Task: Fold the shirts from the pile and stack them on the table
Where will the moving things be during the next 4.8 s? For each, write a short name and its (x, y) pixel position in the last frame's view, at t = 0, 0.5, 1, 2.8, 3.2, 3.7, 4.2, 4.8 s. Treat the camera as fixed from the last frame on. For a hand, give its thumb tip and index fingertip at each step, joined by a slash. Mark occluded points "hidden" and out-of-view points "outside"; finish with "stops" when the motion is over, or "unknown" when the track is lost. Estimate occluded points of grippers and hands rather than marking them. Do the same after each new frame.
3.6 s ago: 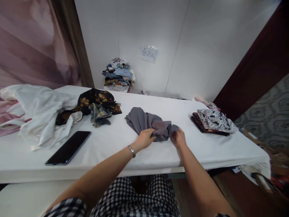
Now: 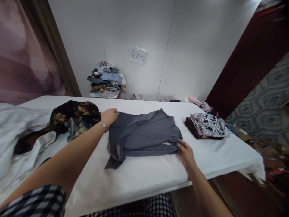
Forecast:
gray long-sleeved shirt: (144, 134) (143, 134) (142, 134) (129, 136) (130, 134) stops
left hand: (120, 114)/(118, 115) (129, 135)/(126, 133) (121, 96)/(120, 95) (107, 145)/(107, 145) (107, 150)/(104, 142) (104, 149)/(104, 143) (102, 149)/(102, 142) (102, 150)/(101, 144)
right hand: (178, 144)/(178, 140) (178, 145)/(179, 139) (179, 145)/(180, 139) (163, 123)/(164, 120) (161, 143)/(161, 134) (164, 121)/(164, 118) (174, 128)/(173, 131) (174, 131)/(173, 133)

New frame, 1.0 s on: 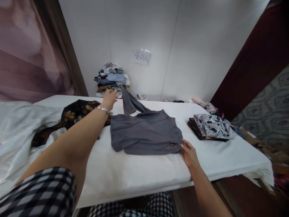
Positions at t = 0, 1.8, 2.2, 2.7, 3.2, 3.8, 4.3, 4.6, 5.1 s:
gray long-sleeved shirt: (145, 133) (133, 134) (134, 133) (134, 133) (135, 133) (136, 133) (136, 133) (136, 132) (134, 133)
left hand: (125, 96)/(124, 95) (112, 142)/(112, 142) (112, 147)/(110, 140) (109, 146)/(109, 140) (108, 146)/(107, 139) (107, 147)/(107, 141) (119, 157)/(120, 148) (119, 157)/(119, 148) (135, 143)/(137, 144)
right hand: (182, 145)/(182, 139) (166, 123)/(167, 120) (163, 142)/(164, 133) (167, 120)/(167, 118) (177, 128)/(176, 131) (177, 131)/(176, 132) (165, 134)/(164, 131) (157, 129)/(156, 126) (132, 159)/(130, 154)

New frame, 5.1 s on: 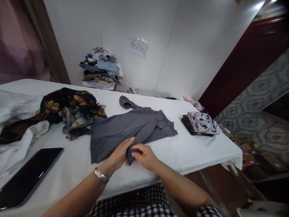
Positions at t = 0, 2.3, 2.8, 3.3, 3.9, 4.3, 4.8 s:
left hand: (135, 139)/(136, 139) (100, 121)/(101, 121) (98, 127)/(96, 121) (103, 118)/(104, 119) (102, 146)/(103, 144) (103, 155)/(104, 155) (112, 159)/(113, 146)
right hand: (132, 155)/(130, 150) (166, 123)/(164, 123) (164, 126)/(162, 124) (166, 124)/(164, 122) (171, 127)/(170, 128) (172, 132)/(169, 132) (158, 134)/(157, 129)

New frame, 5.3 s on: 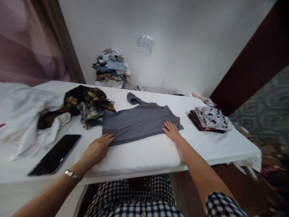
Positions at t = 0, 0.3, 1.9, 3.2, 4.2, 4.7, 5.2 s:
gray long-sleeved shirt: (140, 123) (142, 123) (137, 128) (136, 126) (139, 128) (139, 129) (137, 130)
left hand: (106, 146)/(114, 139) (104, 145)/(112, 139) (116, 122)/(112, 118) (116, 121)/(112, 117) (108, 116)/(110, 116) (112, 129)/(114, 130) (130, 119)/(131, 123)
right hand: (163, 128)/(163, 123) (162, 131)/(164, 124) (134, 105)/(134, 99) (209, 66)/(203, 67) (224, 88)/(219, 87) (231, 90)/(224, 89) (192, 77)/(188, 79)

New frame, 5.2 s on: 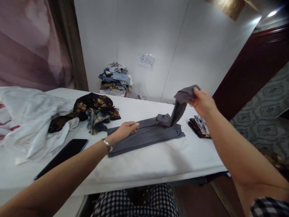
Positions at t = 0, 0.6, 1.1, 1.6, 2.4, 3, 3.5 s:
left hand: (139, 123)/(139, 127) (127, 130)/(132, 135) (139, 153)/(141, 147) (147, 142)/(151, 136) (139, 141)/(143, 134) (119, 128)/(115, 124) (123, 120)/(122, 123)
right hand: (194, 88)/(191, 90) (163, 116)/(163, 117) (156, 120)/(158, 122) (161, 118)/(158, 117) (155, 121)/(149, 118) (165, 116)/(164, 117) (165, 113)/(165, 116)

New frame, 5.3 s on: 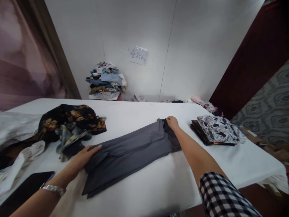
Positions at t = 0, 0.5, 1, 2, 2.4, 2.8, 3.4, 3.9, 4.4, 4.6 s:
gray long-sleeved shirt: (135, 153) (133, 154) (133, 153) (143, 148) (140, 148) (137, 152) (157, 144) (156, 144) (134, 157) (132, 156)
right hand: (167, 119)/(166, 120) (158, 120)/(162, 122) (165, 121)/(166, 122) (143, 140)/(143, 134) (144, 145)/(145, 137) (143, 150)/(142, 142) (165, 132)/(161, 131) (146, 150)/(144, 141) (153, 146)/(150, 142) (152, 143)/(149, 138)

